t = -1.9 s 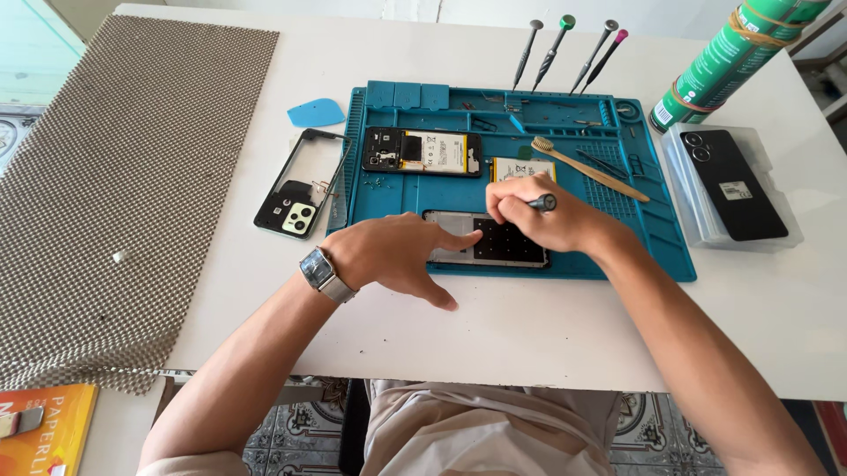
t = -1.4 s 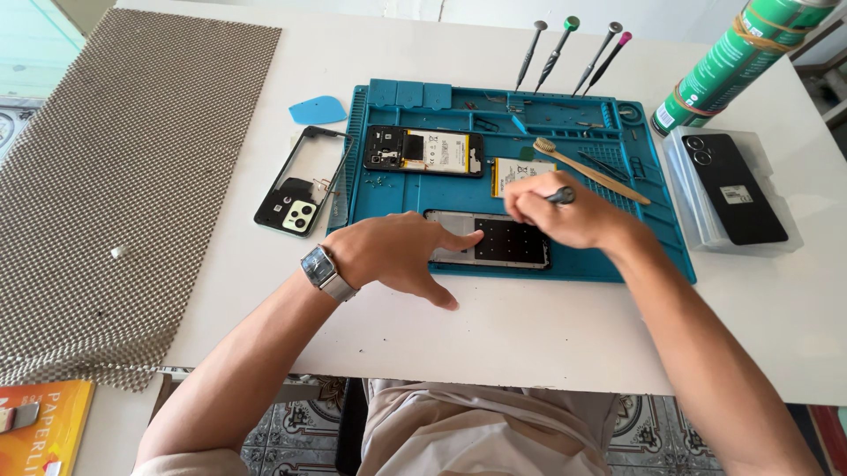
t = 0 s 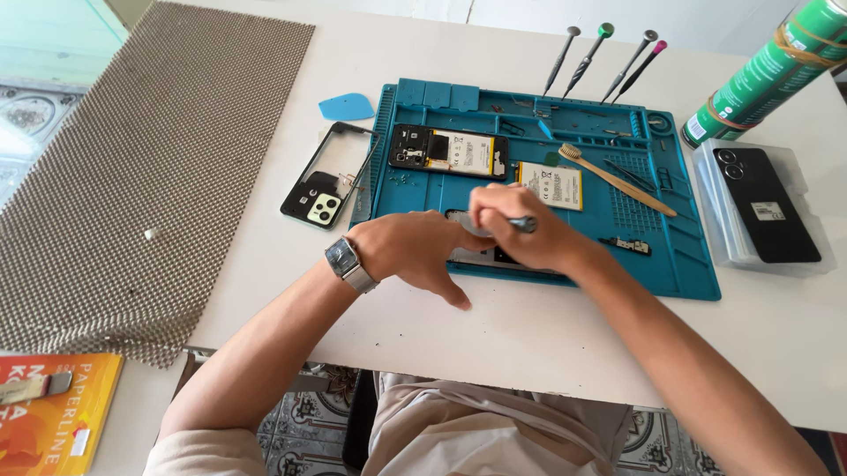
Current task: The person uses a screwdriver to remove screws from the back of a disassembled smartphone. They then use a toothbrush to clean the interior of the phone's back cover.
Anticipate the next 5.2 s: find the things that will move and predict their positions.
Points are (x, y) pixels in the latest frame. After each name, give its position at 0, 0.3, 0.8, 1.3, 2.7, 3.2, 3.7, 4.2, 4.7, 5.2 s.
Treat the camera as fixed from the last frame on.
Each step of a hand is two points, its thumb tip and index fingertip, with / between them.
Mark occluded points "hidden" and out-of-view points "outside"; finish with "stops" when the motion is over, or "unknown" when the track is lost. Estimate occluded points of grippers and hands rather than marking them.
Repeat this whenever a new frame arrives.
phone midframe with grey and black plate: (500, 247) (508, 245) (511, 245) (507, 248) (519, 213) (511, 225) (521, 223) (507, 211) (509, 222) (501, 224)
dark precision screwdriver with silver cap: (512, 223) (549, 201) (528, 214) (509, 223) (624, 163) (579, 185) (594, 161) (606, 152) (540, 193) (505, 197)
bamboo toothbrush: (617, 181) (617, 181) (617, 181) (617, 181) (617, 181) (623, 159) (639, 152) stops
white phone battery with yellow edges: (549, 185) (549, 185) (549, 185) (549, 185) (549, 185) (550, 185) (554, 163) stops
left hand: (459, 310)/(489, 248) (459, 312)/(501, 239) (460, 304)/(507, 239) (466, 299)/(490, 248) (484, 247)/(487, 169) (469, 251)/(484, 180) (482, 251)/(483, 195) (471, 231)/(465, 182) (508, 271)/(487, 226) (560, 365)/(545, 238)
right hand: (488, 210)/(490, 231) (523, 199)/(526, 223) (502, 211)/(510, 233) (479, 215)/(475, 227) (613, 133)/(588, 161) (553, 208)/(563, 170) (567, 160)/(557, 157) (590, 143)/(582, 139) (521, 204)/(516, 185) (487, 209)/(480, 192)

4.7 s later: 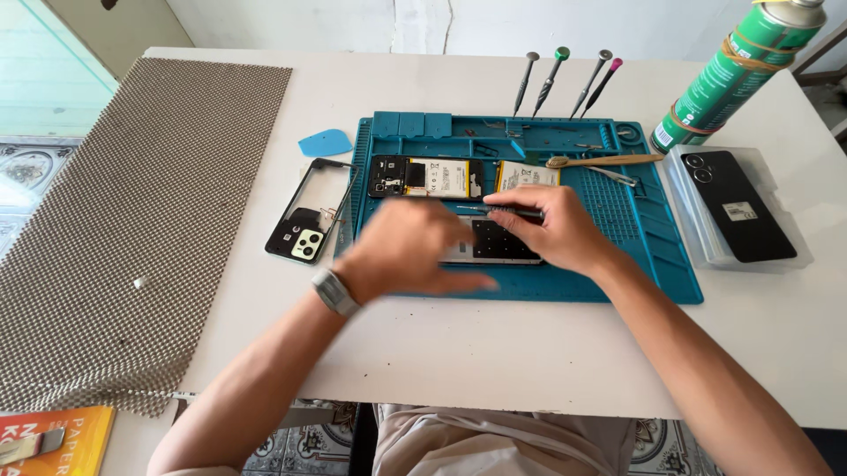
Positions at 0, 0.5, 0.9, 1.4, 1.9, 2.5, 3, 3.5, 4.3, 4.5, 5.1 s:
dark precision screwdriver with silver cap: (511, 209) (477, 216) (486, 215) (487, 217) (488, 218) (487, 219) (487, 219) (473, 218) (466, 220) stops
left hand: (484, 289)/(462, 246) (545, 378)/(521, 253) (543, 376)/(524, 253) stops
right hand: (493, 221)/(487, 203) (461, 229)/(453, 212) (473, 227)/(468, 212) (474, 227)/(469, 211) (474, 226)/(469, 212) (475, 227)/(470, 214) (473, 226)/(468, 214) (459, 225)/(456, 213) (455, 227)/(447, 214) (456, 231)/(447, 219) (454, 224)/(445, 213)

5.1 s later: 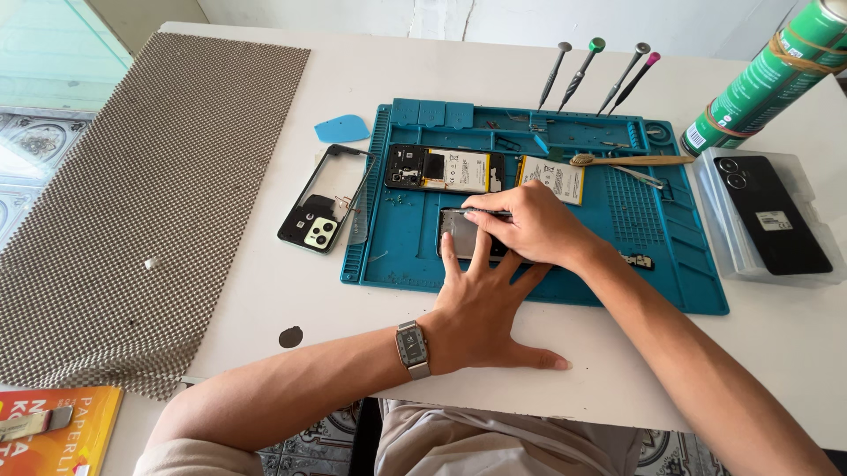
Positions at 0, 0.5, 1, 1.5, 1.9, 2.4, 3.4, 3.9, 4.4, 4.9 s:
dark precision screwdriver with silver cap: (487, 212) (492, 213) (486, 230) (488, 235) (488, 233) (487, 228) stops
left hand: (557, 374)/(543, 257) (558, 371)/(542, 254) (563, 363)/(508, 261) (562, 363)/(510, 262) (561, 362)/(510, 262) (563, 360)/(513, 257) (563, 358)/(514, 250) stops
right hand: (475, 218)/(466, 206) (477, 221)/(470, 212) (473, 241)/(465, 230) (474, 247)/(465, 235) (472, 245)/(464, 234) (470, 244)/(463, 238) (472, 243)/(465, 234) stops

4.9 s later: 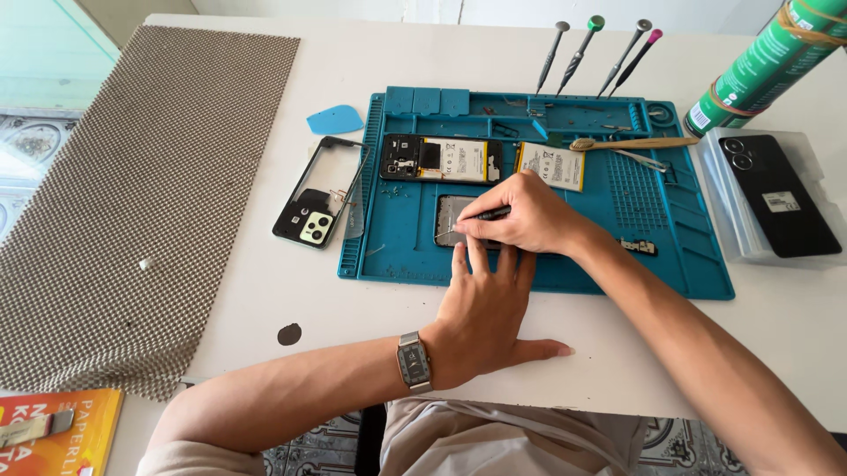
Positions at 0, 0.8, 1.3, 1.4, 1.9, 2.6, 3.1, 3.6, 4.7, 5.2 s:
dark precision screwdriver with silver cap: (483, 217) (485, 207) (474, 202) (470, 203) (461, 198) (461, 198) (466, 203) hidden (497, 203) (513, 202)
left hand: (564, 354)/(516, 241) (567, 356)/(519, 240) (564, 355)/(510, 253) (564, 355)/(510, 255) (560, 355)/(502, 288) (563, 356)/(504, 265) (564, 359)/(508, 252) (563, 359)/(496, 285) (557, 349)/(526, 245) (548, 349)/(520, 258)
right hand: (465, 230)/(462, 222) (467, 218)/(463, 207) (459, 208)/(460, 197) (458, 208)/(462, 203) (460, 206)/(479, 213) (461, 208)/(469, 199) (462, 215)/(462, 201) (464, 212)/(478, 208) (495, 211)/(507, 210) (504, 212)/(500, 198)

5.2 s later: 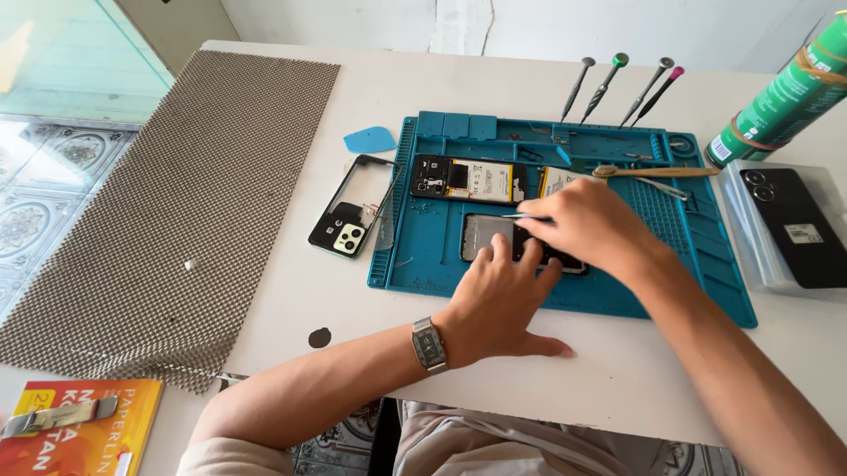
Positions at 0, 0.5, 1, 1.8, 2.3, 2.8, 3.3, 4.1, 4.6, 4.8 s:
phone midframe with grey and black plate: (523, 243) (525, 242) (531, 240) (529, 239) (528, 239) (528, 238) (531, 240) (530, 213) (485, 204) (482, 208)
dark precision screwdriver with silver cap: (533, 217) (552, 219) (556, 214) (568, 208) (573, 208) (624, 199) (621, 162) (572, 169) (566, 183) (563, 188)
left hand: (564, 360)/(538, 270) (566, 360)/(550, 260) (569, 359)/(555, 255) (569, 358)/(553, 255) (567, 359)/(552, 254) (566, 349)/(552, 254) (531, 283)/(502, 206) (536, 220)/(518, 156) (461, 153)/(489, 166) (459, 156)/(489, 165)
right hand: (524, 226)/(521, 213) (541, 225)/(542, 213) (540, 221)/(538, 206) (555, 219)/(550, 204) (560, 216)/(557, 202) (605, 210)/(607, 197) (607, 166)/(609, 172) (570, 169)/(562, 169) (536, 194)/(537, 190) (534, 195)/(536, 195)

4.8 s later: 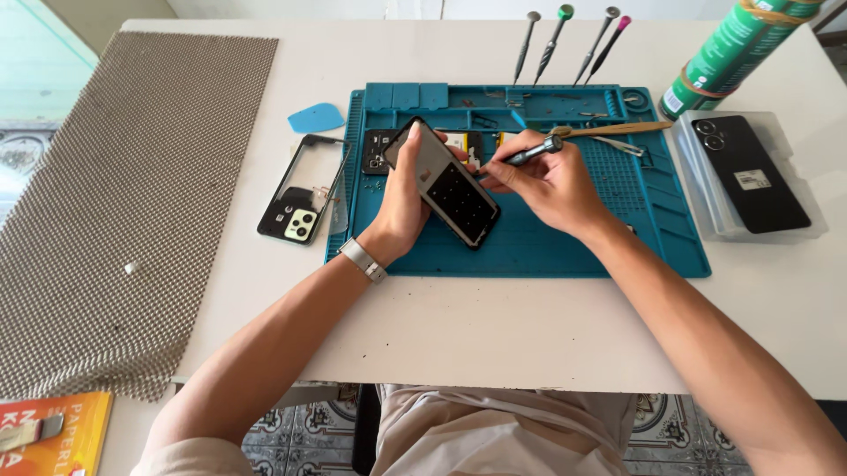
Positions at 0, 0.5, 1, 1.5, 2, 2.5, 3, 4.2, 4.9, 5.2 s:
phone midframe with grey and black plate: (442, 184) (442, 184) (441, 184) (447, 182) (452, 184) (451, 182) (450, 183) (443, 167) (532, 206) (527, 228)
dark precision screwdriver with silver cap: (523, 156) (521, 160) (515, 167) (532, 168) (531, 173) (536, 166) (532, 178) (545, 171) (602, 138) (587, 146)
left hand: (412, 130)/(447, 138) (413, 129)/(450, 142) (413, 129)/(443, 144) (442, 149)/(454, 148) (463, 154)/(466, 153) (463, 150)/(469, 155) (454, 148)/(467, 155) (443, 168)/(430, 119) (529, 254)/(517, 154) (503, 202)/(493, 159)
right hand: (494, 166)/(496, 166) (491, 172)/(490, 168) (487, 189)/(492, 182) (503, 190)/(507, 192) (503, 193)/(508, 198) (507, 190)/(510, 195) (506, 201)/(508, 203) (515, 185)/(524, 194) (574, 132)/(571, 163) (558, 146)/(559, 174)

